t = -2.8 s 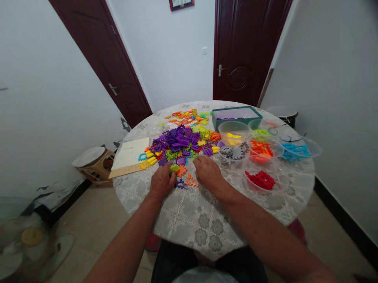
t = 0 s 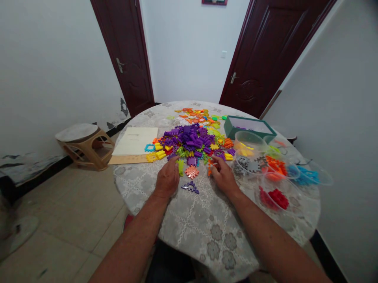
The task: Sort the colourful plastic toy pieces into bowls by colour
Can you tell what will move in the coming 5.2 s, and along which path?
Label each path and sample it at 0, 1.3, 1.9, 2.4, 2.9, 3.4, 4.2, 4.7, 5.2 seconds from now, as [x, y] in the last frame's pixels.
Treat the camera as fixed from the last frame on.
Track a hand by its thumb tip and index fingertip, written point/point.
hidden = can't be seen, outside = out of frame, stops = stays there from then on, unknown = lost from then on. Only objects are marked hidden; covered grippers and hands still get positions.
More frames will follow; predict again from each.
lime green square piece: [181, 167] [187, 175] [184, 172] [184, 172] [186, 172] [184, 169] [186, 165] [199, 151] [201, 151]
left hand: [177, 164]/[180, 157] [178, 172]/[175, 163] [186, 177]/[182, 167] [186, 176]/[183, 167] [185, 174]/[185, 172] [183, 173]/[184, 173] [183, 172]/[185, 163] [203, 154]/[201, 150] [206, 154]/[203, 157]
right hand: [213, 168]/[211, 158] [203, 166]/[204, 157] [203, 165]/[204, 155] [202, 163]/[203, 154] [205, 163]/[206, 155] [207, 162]/[208, 155] [209, 162]/[210, 156] [213, 159]/[216, 152] [202, 167]/[203, 154]

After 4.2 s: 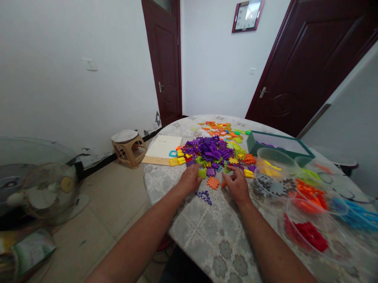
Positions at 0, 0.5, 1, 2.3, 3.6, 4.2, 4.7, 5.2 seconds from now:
lime green square piece: [202, 173] [215, 161] [217, 161] hidden hidden hidden hidden hidden
orange triangle piece: [225, 182] [226, 182] hidden [218, 197] stops
yellow ridged piece: [249, 174] [249, 174] [249, 174] [249, 174] hidden [234, 186] [234, 186] [236, 182]
left hand: [199, 179]/[202, 171] [219, 165]/[218, 161] [221, 164]/[219, 167] [214, 164]/[212, 169] [213, 163]/[212, 168] [216, 170]/[215, 171] [220, 178]/[223, 178] [216, 187]/[222, 178]
right hand: [225, 173]/[227, 168] [228, 171]/[233, 164] [217, 177]/[219, 164] [330, 157]/[334, 159] [218, 178]/[221, 172] [242, 190]/[234, 180] [235, 191]/[234, 180] [237, 186]/[235, 176]

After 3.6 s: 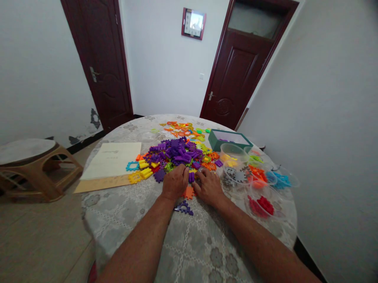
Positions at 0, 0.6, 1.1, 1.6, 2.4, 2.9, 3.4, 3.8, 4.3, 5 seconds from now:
yellow ridged piece: hidden [209, 187] [209, 186] [211, 183] [207, 182] [211, 182] [214, 179] [209, 181] [229, 162] hidden
yellow gear piece: hidden [192, 185] [192, 187] [192, 188] [202, 185] [211, 185] [212, 182] [206, 184] [230, 159] [233, 155]
left hand: [187, 169]/[186, 174] [191, 175]/[190, 177] [196, 183]/[199, 182] [194, 194]/[198, 182] [203, 184]/[203, 182] [184, 173]/[184, 171] [187, 204]/[186, 197] [186, 189]/[187, 179] stops
right hand: [194, 183]/[195, 176] [218, 189]/[210, 181] [212, 192]/[209, 181] [214, 186]/[210, 177] [211, 188]/[209, 179] [214, 186]/[213, 174] [217, 184]/[215, 173] [213, 188]/[210, 174] [236, 164]/[231, 154] [217, 194]/[210, 182]

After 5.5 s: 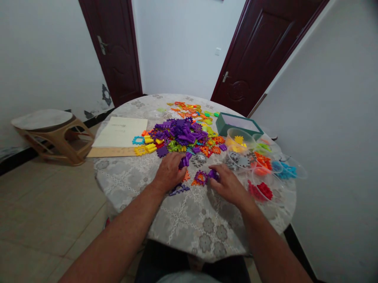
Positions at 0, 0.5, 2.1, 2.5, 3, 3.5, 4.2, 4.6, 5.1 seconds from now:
purple triangle piece: [180, 189] [180, 189] [180, 189] [180, 189] [180, 189] [180, 189] [180, 189] [175, 193] [179, 200]
purple square frame piece: [201, 177] [203, 178] [224, 140] [233, 123] hidden hidden hidden hidden hidden
purple ridged piece: [213, 175] [206, 177] [233, 137] [239, 120] hidden hidden hidden hidden hidden
purple square piece: [184, 162] [186, 163] [181, 162] [180, 163] [181, 164] [186, 168] [202, 173] [200, 177] [197, 183]
left hand: [184, 167]/[187, 157] [186, 169]/[189, 157] [177, 161]/[177, 162] [174, 162]/[176, 162] [173, 164]/[176, 162] [178, 169]/[183, 169] [179, 165]/[183, 163] [175, 161]/[179, 160] [176, 163]/[181, 162]
right hand: [212, 179]/[208, 169] [201, 184]/[200, 170] [226, 144]/[222, 137] [236, 109]/[238, 111] unknown

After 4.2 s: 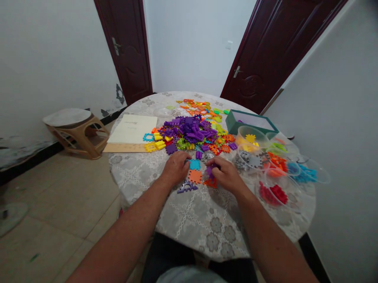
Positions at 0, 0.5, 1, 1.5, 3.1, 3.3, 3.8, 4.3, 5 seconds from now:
purple triangle piece: [188, 187] [183, 189] [187, 197] [198, 188] hidden hidden hidden hidden hidden
purple ridged piece: [198, 156] [198, 156] [198, 156] [198, 156] [198, 156] [198, 156] [197, 155] [201, 154] [208, 153]
purple square piece: [210, 171] [208, 175] [206, 181] [203, 187] hidden hidden hidden hidden hidden
right hand: [215, 171]/[206, 168] [191, 196]/[183, 188] [193, 198]/[189, 194] [199, 194]/[199, 188] unknown

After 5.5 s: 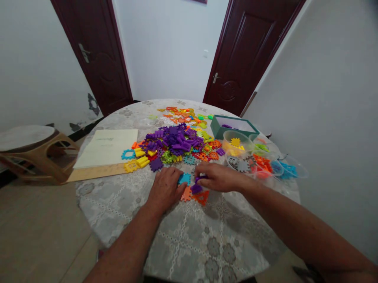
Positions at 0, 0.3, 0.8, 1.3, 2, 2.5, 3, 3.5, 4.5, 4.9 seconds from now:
purple ridged piece: [197, 188] [196, 190] [219, 145] hidden hidden hidden hidden hidden hidden hidden
blue square piece: [185, 179] [186, 179] [185, 179] [183, 175] [181, 171] [181, 172] [181, 171] [187, 177] [295, 160] hidden
grey gear piece: hidden [199, 170] [199, 170] [199, 170] [202, 169] [229, 161] hidden hidden hidden hidden
left hand: [184, 184]/[183, 177] [184, 184]/[185, 172] [183, 184]/[187, 172] [178, 179]/[183, 178] [177, 176]/[181, 173] [177, 176]/[180, 171] [178, 176]/[180, 170] [185, 182]/[188, 178] [190, 193]/[189, 184] [193, 194]/[190, 181]
right hand: [200, 181]/[198, 181] [198, 198]/[192, 190] [219, 149]/[216, 146] [219, 137]/[213, 134] [205, 174]/[203, 166] [233, 157]/[232, 148] [251, 157]/[246, 151] [196, 182]/[189, 175] [301, 162]/[296, 157] [281, 178]/[274, 173]

